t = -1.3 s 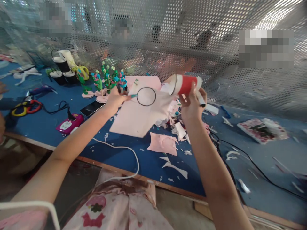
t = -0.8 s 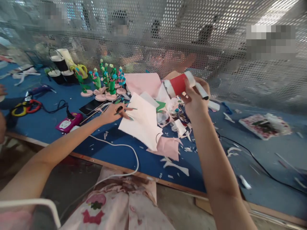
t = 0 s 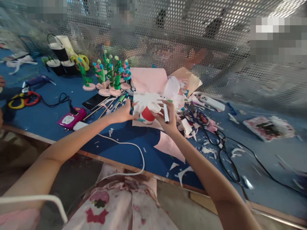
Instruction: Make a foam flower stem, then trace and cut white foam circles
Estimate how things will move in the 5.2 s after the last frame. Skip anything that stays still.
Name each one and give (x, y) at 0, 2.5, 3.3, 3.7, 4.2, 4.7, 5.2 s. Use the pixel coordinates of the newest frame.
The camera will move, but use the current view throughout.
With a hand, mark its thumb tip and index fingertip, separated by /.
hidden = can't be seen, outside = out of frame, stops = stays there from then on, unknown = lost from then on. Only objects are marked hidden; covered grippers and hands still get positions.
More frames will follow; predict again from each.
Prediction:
red and white paper cup: (149, 114) (146, 111) (144, 112) stops
white marker pen: (166, 112) (176, 110) (172, 113) (171, 113) (173, 113) (179, 126) (157, 132)
black marker cap: (131, 105) (136, 99) (142, 97) stops
left hand: (141, 118)/(136, 105) (144, 116)/(138, 103) (145, 116)/(143, 101) stops
right hand: (154, 115)/(162, 103) (174, 107)/(167, 106) (177, 106)/(163, 112) (175, 107)/(162, 113) (178, 107)/(164, 112) (167, 120)/(163, 124) (150, 131)/(148, 131)

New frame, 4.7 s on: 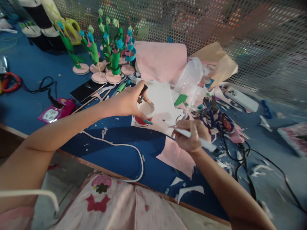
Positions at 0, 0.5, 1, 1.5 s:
white marker pen: (193, 138) (161, 142) (156, 143) (162, 140)
right hand: (178, 128)/(170, 129) (152, 139)/(149, 139) (146, 137)/(144, 139) (150, 134)/(153, 140)

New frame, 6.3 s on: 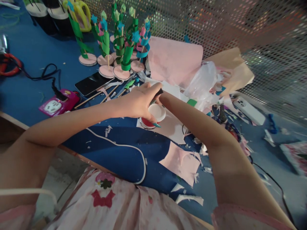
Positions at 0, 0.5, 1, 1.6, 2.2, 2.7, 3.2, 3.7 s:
white marker pen: hidden hidden hidden (177, 101) (176, 122) (175, 142) (164, 151) (151, 148)

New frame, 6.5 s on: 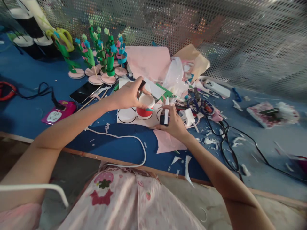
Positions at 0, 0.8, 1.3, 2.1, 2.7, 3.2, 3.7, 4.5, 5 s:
white foam sheet: (142, 110) (136, 105) stops
white marker pen: (166, 112) (183, 122) (187, 128) (173, 113) (197, 101) (166, 131) (157, 131) (171, 117) (166, 102)
pink foam scrap: (169, 141) (169, 141) (169, 141) (185, 120) (169, 127) stops
right hand: (153, 126)/(161, 108) (176, 117)/(168, 114) (174, 130)/(166, 129) (165, 108)/(166, 111) (208, 92)/(186, 98) (153, 125)/(157, 131) (147, 126)/(150, 132) (159, 111)/(162, 120) (156, 102)/(160, 106)

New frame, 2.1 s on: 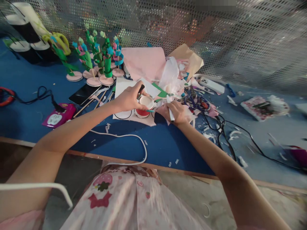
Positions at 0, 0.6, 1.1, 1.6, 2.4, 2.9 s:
white marker pen: (170, 111) (192, 97) (164, 128) (155, 128) (168, 114) (163, 100)
pink foam scrap: (181, 117) (166, 123) stops
right hand: (162, 106)/(163, 109) (201, 88)/(181, 95) (152, 123)/(155, 129) (145, 124)/(148, 129) (156, 109)/(160, 118) (153, 101)/(157, 105)

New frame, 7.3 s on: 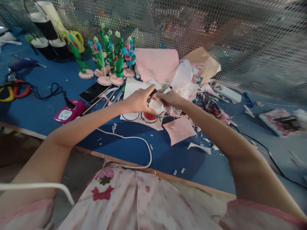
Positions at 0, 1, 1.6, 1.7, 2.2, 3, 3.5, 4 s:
red and white paper cup: (153, 111) (153, 111) (153, 111) (153, 111) (152, 111) (152, 111) (152, 111) (150, 97)
white marker pen: (166, 91) (174, 124) (170, 135) (169, 136) (163, 139) (155, 140) (156, 140) hidden
black marker cap: (152, 95) (152, 95) (152, 95) (152, 95) (152, 95) (152, 95) (152, 94) (147, 82)
left hand: (156, 115)/(154, 98) (156, 114)/(154, 98) (157, 116)/(156, 98) (157, 116)/(156, 98) (156, 115)/(155, 98) (156, 115)/(154, 98) (157, 116)/(154, 98) (153, 100)/(150, 82)
right hand: (153, 95)/(159, 99) (164, 119)/(172, 128) (159, 128)/(166, 136) (158, 128)/(164, 136) (154, 131)/(157, 138) (146, 129)/(150, 135) (147, 130)/(150, 135) unknown

